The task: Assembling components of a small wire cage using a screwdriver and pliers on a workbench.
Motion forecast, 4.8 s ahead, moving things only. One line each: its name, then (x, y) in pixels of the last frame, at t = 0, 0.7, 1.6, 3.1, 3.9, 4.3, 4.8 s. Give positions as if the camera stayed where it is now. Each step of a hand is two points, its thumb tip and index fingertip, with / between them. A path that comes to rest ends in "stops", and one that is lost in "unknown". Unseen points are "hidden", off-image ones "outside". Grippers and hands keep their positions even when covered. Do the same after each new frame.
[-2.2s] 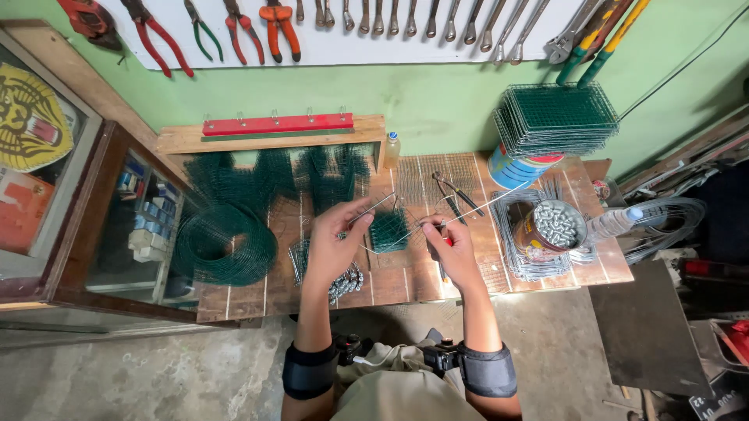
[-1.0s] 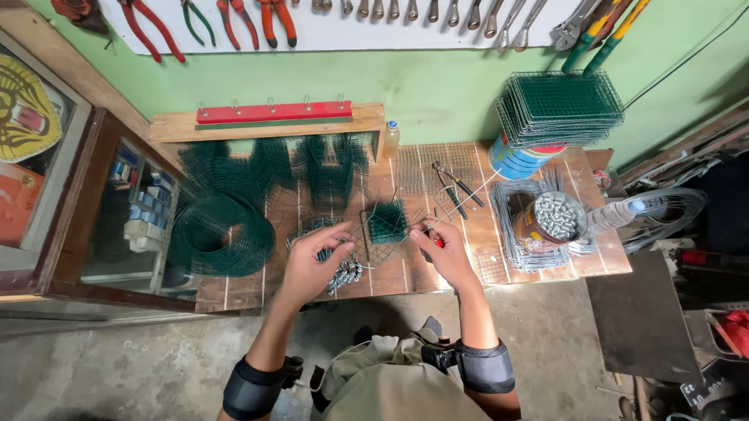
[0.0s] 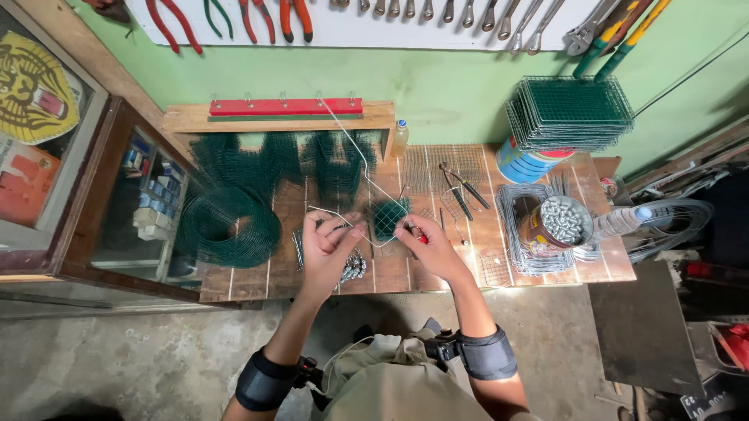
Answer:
bent wire frame with mesh panel: (374, 214) (388, 199) (389, 193) (384, 187) (400, 181) (392, 191) (387, 199)
small red-handled pliers: (417, 234) (430, 222) (435, 218) (433, 219) (444, 215) (441, 219) (404, 237)
left hand: (355, 233)/(334, 219) (371, 233)/(371, 209) (376, 232)/(368, 201) (376, 220)/(368, 193) (373, 219)/(360, 184) (378, 218)/(382, 196) (376, 228)/(372, 203)
right hand: (397, 234)/(398, 236) (409, 220)/(402, 208) (421, 209)/(409, 219) (414, 209)/(407, 214) (427, 204)/(421, 209) (421, 208)/(419, 212) (399, 234)/(393, 241)

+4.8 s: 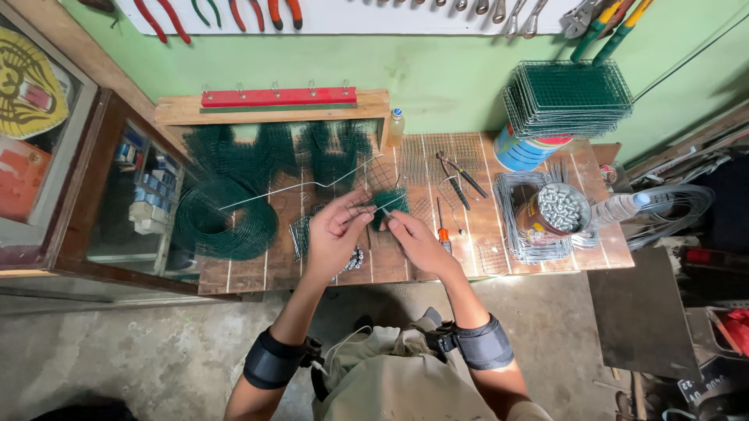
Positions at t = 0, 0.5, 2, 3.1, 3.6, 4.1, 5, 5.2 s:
bent wire frame with mesh panel: (377, 187) (368, 192) (373, 189) (373, 206) (374, 204) (372, 195) stops
left hand: (366, 218)/(362, 192) (366, 223)/(361, 199) (373, 222)/(367, 194) (379, 237)/(380, 206) (374, 237)/(373, 206) (372, 231)/(368, 202) stops
right hand: (390, 222)/(385, 230) (383, 226)/(381, 239) (390, 220)/(388, 212) (388, 238)/(398, 217) (374, 232)/(395, 223) (379, 222)/(388, 216) stops

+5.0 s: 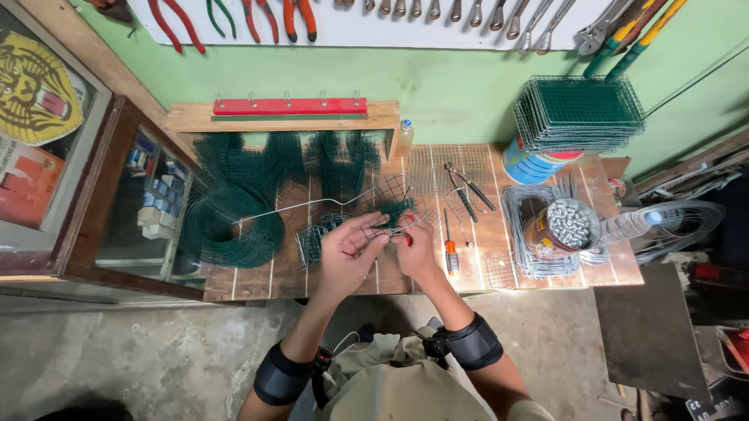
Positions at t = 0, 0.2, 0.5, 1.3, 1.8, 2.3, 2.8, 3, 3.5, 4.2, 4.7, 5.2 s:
bent wire frame with mesh panel: (382, 207) (381, 208) (384, 203) (387, 220) (384, 202) (388, 203) (395, 211) (391, 211) (388, 205) (395, 200) (399, 198) (403, 201)
small red-handled pliers: (407, 229) (407, 230) (405, 237) (409, 239) (411, 236) (420, 218) (424, 221) (423, 224) (422, 226) (423, 225) (433, 228) (450, 226)
left hand: (383, 240)/(379, 214) (383, 240)/(379, 215) (380, 235)/(379, 219) (383, 233)/(384, 224) (388, 231)/(382, 209) (389, 236)/(388, 205) (391, 240)/(393, 212) (389, 243)/(391, 214) (388, 237)/(389, 210) (393, 236)/(392, 206) (394, 232)/(376, 186) (394, 232)/(382, 188)
right hand: (391, 235)/(395, 232) (392, 236)/(397, 233) (390, 231)/(398, 237) (395, 232)/(405, 239) (396, 229)/(396, 226) (400, 240)/(414, 219) (402, 246)/(417, 225) (401, 249)/(416, 228) (402, 242)/(418, 231) (402, 241)/(418, 227) (404, 239)/(421, 220) (430, 220)/(430, 226)

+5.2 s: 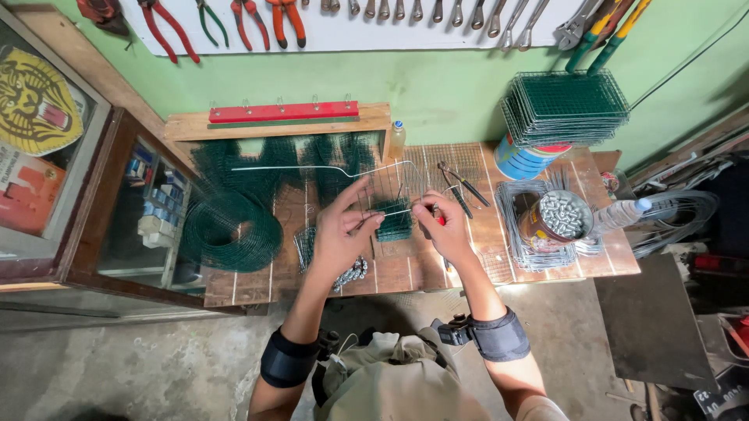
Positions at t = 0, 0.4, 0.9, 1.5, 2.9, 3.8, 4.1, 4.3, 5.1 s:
small red-handled pliers: (437, 214) (439, 211) (438, 210) (440, 212) (436, 212) (435, 215) (434, 222) (428, 229) (419, 229)
left hand: (380, 221)/(367, 178) (373, 222)/(372, 190) (370, 214)/(369, 197) (372, 211)/(371, 202) (370, 204)/(362, 196) (376, 215)/(377, 198) (374, 221)/(374, 205) (368, 229)/(368, 215) (363, 218)/(356, 214)
right hand: (416, 208)/(417, 215) (418, 205)/(420, 213) (418, 204)/(422, 213) (419, 205)/(423, 214) (416, 204)/(419, 212) (417, 207)/(420, 215) (414, 214)/(418, 224) (408, 223)/(410, 232) (398, 224)/(400, 229)

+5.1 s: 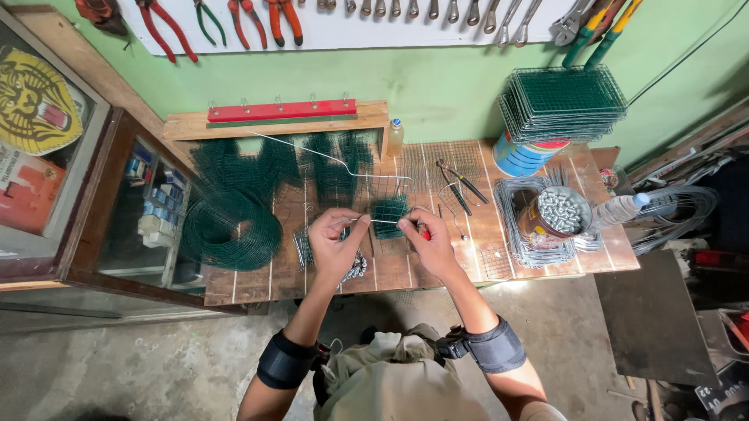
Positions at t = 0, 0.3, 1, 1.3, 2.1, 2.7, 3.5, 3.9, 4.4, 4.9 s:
bent wire frame with mesh panel: (380, 199) (397, 187) (403, 184) (409, 191) (444, 186) (449, 189) (444, 191) (447, 193) (449, 194) (430, 198)
small red-handled pliers: (423, 230) (435, 215) (443, 214) (447, 220) (482, 220) (489, 221) (488, 223) (484, 224) (488, 226) (475, 223)
left hand: (366, 220)/(359, 216) (366, 222)/(354, 200) (393, 227)/(384, 191) (404, 224)/(401, 197) (438, 210)/(433, 197) (448, 216)/(445, 195) (452, 223)/(447, 197) (458, 219)/(451, 197) (451, 218)/(446, 197) (431, 223)/(429, 201)
right hand: (401, 225)/(403, 230) (419, 213)/(418, 220) (428, 209)/(431, 216) (433, 216)/(435, 226) (461, 213)/(460, 220) (468, 215)/(466, 221) (469, 217)/(468, 224) (465, 220)/(464, 226) (468, 219)/(466, 226) (454, 220)/(450, 221)

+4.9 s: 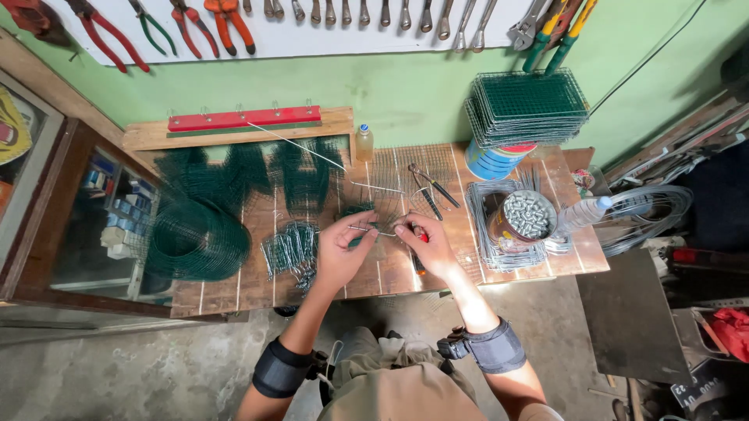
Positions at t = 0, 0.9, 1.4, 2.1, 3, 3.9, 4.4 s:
bent wire frame with mesh panel: (373, 210) (338, 233) (326, 218) (321, 189) (324, 188) (318, 196) (320, 185)
small red-handled pliers: (419, 233) (376, 216) (370, 216) (368, 220) stops
left hand: (374, 235)/(371, 213) (318, 246)/(341, 240) (298, 218)/(294, 216) (312, 223)/(310, 204) (316, 220)/(314, 207) (312, 220)/(287, 216) (326, 225)/(317, 197)
right hand: (398, 231)/(396, 232) (354, 217)/(347, 210) (352, 215)/(344, 220) (358, 206)/(349, 205) (360, 208)/(352, 214) (354, 215)/(344, 215) (355, 208)/(348, 206)

